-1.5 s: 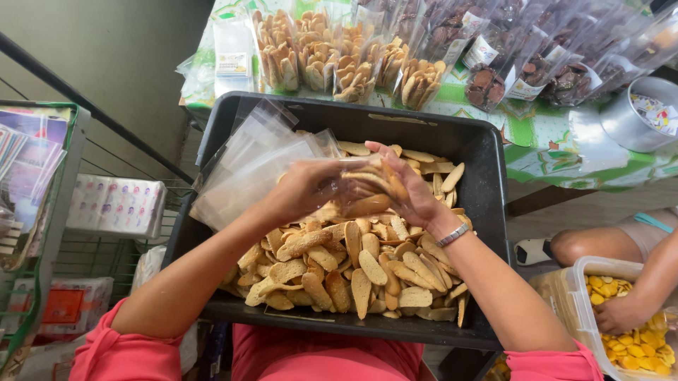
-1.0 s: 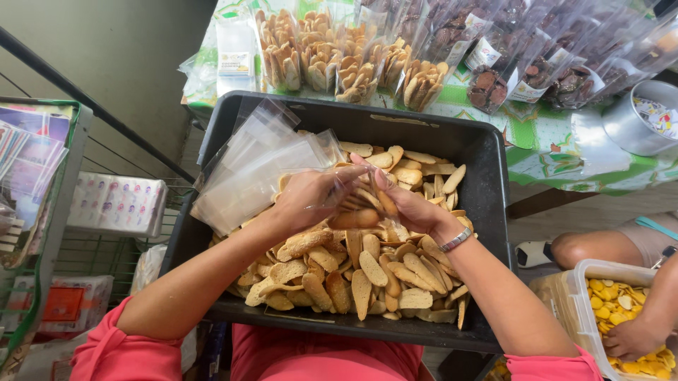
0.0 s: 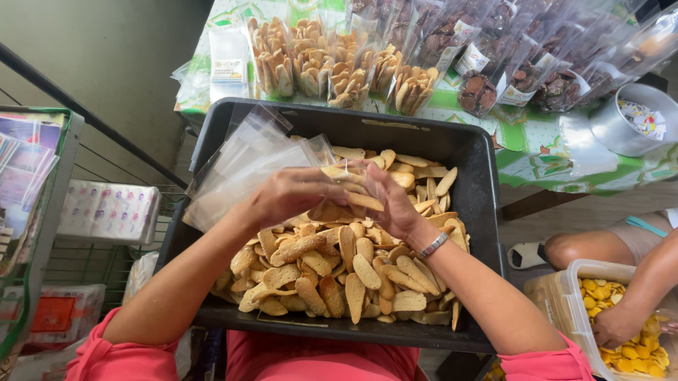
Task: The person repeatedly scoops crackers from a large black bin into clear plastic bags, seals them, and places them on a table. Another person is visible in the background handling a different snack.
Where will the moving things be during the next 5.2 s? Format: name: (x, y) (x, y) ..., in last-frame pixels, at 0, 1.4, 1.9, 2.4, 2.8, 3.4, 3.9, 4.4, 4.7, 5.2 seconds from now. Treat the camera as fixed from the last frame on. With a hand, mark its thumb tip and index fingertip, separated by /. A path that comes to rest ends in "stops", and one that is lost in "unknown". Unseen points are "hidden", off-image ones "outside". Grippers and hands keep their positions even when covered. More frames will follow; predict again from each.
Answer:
clear bag of crackers: (347, 190) (348, 194) (353, 185) (355, 192) (356, 196) (358, 196) (355, 203) (352, 195) (355, 193) (364, 171)
left hand: (333, 203)/(347, 195) (326, 192)/(336, 183) (326, 189)/(329, 182) (344, 195)/(350, 172) (344, 195)/(344, 188) (351, 188)/(353, 172) (346, 210)/(358, 183) (340, 194)/(346, 175) (351, 200)/(349, 193) (326, 198)/(340, 142)
right hand: (372, 168)/(345, 167) (373, 165)/(346, 170) (383, 161)/(364, 153) (384, 163)/(360, 157) (381, 162)/(353, 169) (380, 165)/(357, 167) (370, 174)/(348, 175) (375, 166)/(355, 164) (378, 166)/(357, 165) (412, 152)/(376, 145)

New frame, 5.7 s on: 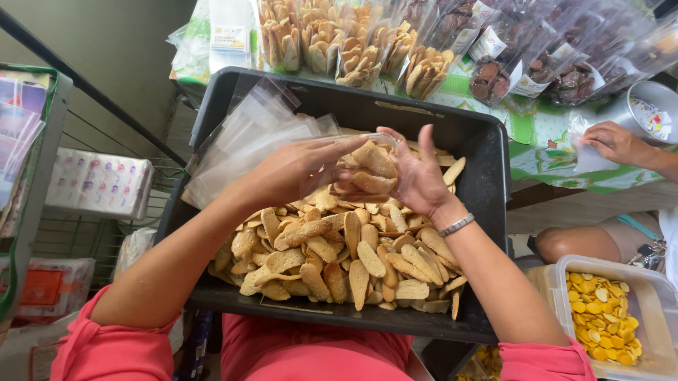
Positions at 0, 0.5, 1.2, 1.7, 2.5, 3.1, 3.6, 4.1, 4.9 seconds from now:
clear bag of crackers: (367, 167) (371, 169) (423, 98) (434, 98) (439, 106) (425, 107) (397, 126) (399, 123) (392, 148)
handful of crackers: hidden hidden hidden hidden hidden (352, 192) (319, 102) (313, 102) (356, 135)
left hand: (347, 177)/(369, 134) (351, 200)/(356, 174) (309, 218)/(305, 203) (317, 247)/(332, 216) (358, 232)/(378, 226) (361, 209)/(378, 189) (323, 122)/(332, 93) (312, 117)/(309, 95) (342, 134)/(355, 125)
right hand: (432, 130)/(380, 133) (398, 139)/(363, 146) (487, 105)/(443, 85) (494, 108)/(456, 90) (500, 109)/(462, 97) (488, 108)/(442, 93) (451, 109)/(417, 108) (457, 107)/(417, 105) (434, 124)/(400, 122)

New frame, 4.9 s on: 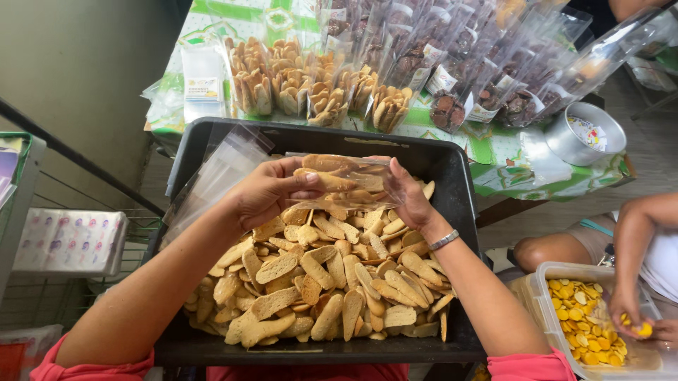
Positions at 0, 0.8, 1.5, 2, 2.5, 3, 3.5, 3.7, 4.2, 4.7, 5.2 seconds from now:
clear bag of crackers: (360, 183) (356, 192) (352, 198) (346, 201) (352, 200) (332, 201) (385, 140) (377, 150) (383, 148) (382, 152) (381, 154)
handful of crackers: (326, 175) (343, 196) (352, 197) hidden hidden hidden hidden hidden hidden hidden hidden
left hand: (313, 175)/(325, 165) (328, 205)/(330, 195) (325, 198)/(331, 205) (314, 204)/(325, 186) (329, 208)/(329, 203) (323, 210)/(331, 193) (307, 199)/(314, 179) (310, 204)/(318, 194) (310, 211)/(320, 198) (317, 217)/(318, 203) (328, 239)/(323, 221)
right hand: (394, 158)/(365, 159) (385, 161)/(356, 172) (371, 176)/(349, 189) (386, 166)/(345, 175) (374, 173)/(339, 193) (350, 184)/(340, 172) (431, 133)/(398, 130) (422, 140)/(391, 135) (431, 144)/(404, 142) stops

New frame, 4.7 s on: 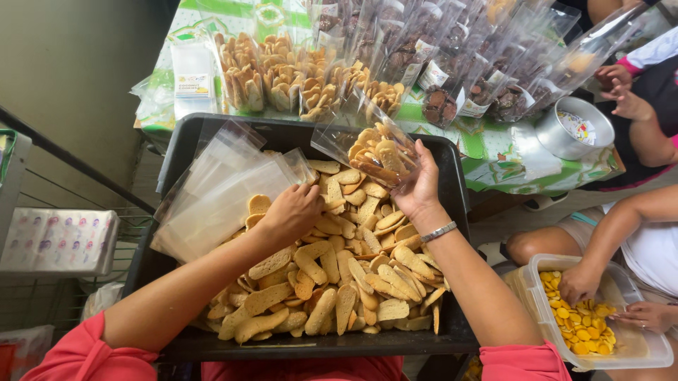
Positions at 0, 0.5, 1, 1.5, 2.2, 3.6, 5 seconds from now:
clear bag of crackers: (375, 148) (374, 150) (376, 148) (375, 146) (354, 163) (316, 188) (336, 177)
handful of crackers: hidden (325, 224) (327, 217) (306, 191) (303, 210) hidden hidden
left hand: (311, 214)/(312, 200) (322, 235)/(317, 218) (318, 221)/(324, 215) (304, 195)/(312, 180) (309, 225)/(313, 196) (311, 234)/(324, 203) (307, 212)/(310, 190)
right hand: (420, 141)/(395, 140) (420, 142)/(394, 140) (423, 143)/(396, 142) (423, 138)/(396, 137) (398, 150)/(371, 150) (361, 173)/(330, 169) (382, 164)/(354, 161)

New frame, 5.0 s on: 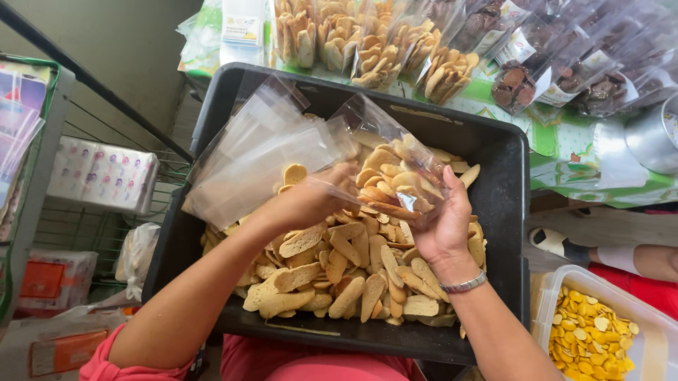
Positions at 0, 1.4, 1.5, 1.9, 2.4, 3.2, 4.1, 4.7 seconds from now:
clear bag of crackers: (390, 173) (382, 203) (378, 210) (366, 199) (396, 185) (543, 80) (495, 85) (495, 85)
left hand: (348, 203)/(355, 178) (366, 231)/(349, 216) (359, 242)/(349, 226) (330, 205)/(340, 194) (354, 205)/(362, 175) (547, 59)/(541, 58) (292, 161)/(275, 124) (287, 164)/(278, 138)
right hand: (449, 168)/(414, 156) (416, 171)/(365, 180) (409, 178)/(368, 177) (410, 199)/(391, 167) (445, 177)/(389, 167) (343, 301)/(329, 278) (337, 359)/(334, 361) (345, 340)/(342, 338)

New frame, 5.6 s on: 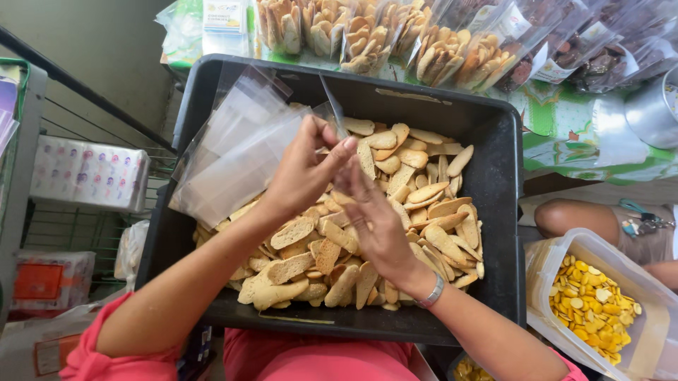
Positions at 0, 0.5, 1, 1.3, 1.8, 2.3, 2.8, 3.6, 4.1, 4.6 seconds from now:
empty clear plastic bag: (335, 116) (369, 139) (351, 146) (360, 155) (350, 152) (349, 144) (365, 122) (366, 144) (421, 158) (390, 144)
left hand: (355, 138)/(336, 137) (374, 181)/(385, 170) (363, 197)/(364, 187) (365, 190)/(365, 188) (359, 185)/(361, 185) (347, 175)/(347, 185) (350, 207)/(342, 206) (323, 131)/(314, 141) (363, 204)/(374, 196) (360, 195)/(380, 151)
right hand: (346, 206)/(352, 159) (377, 188)/(384, 149) (373, 191)/(370, 151) (375, 194)/(368, 153) (368, 194)/(361, 152) (341, 208)/(356, 155) (353, 198)/(363, 182) (384, 181)/(370, 169) (370, 201)/(355, 186) (339, 228)/(325, 223)

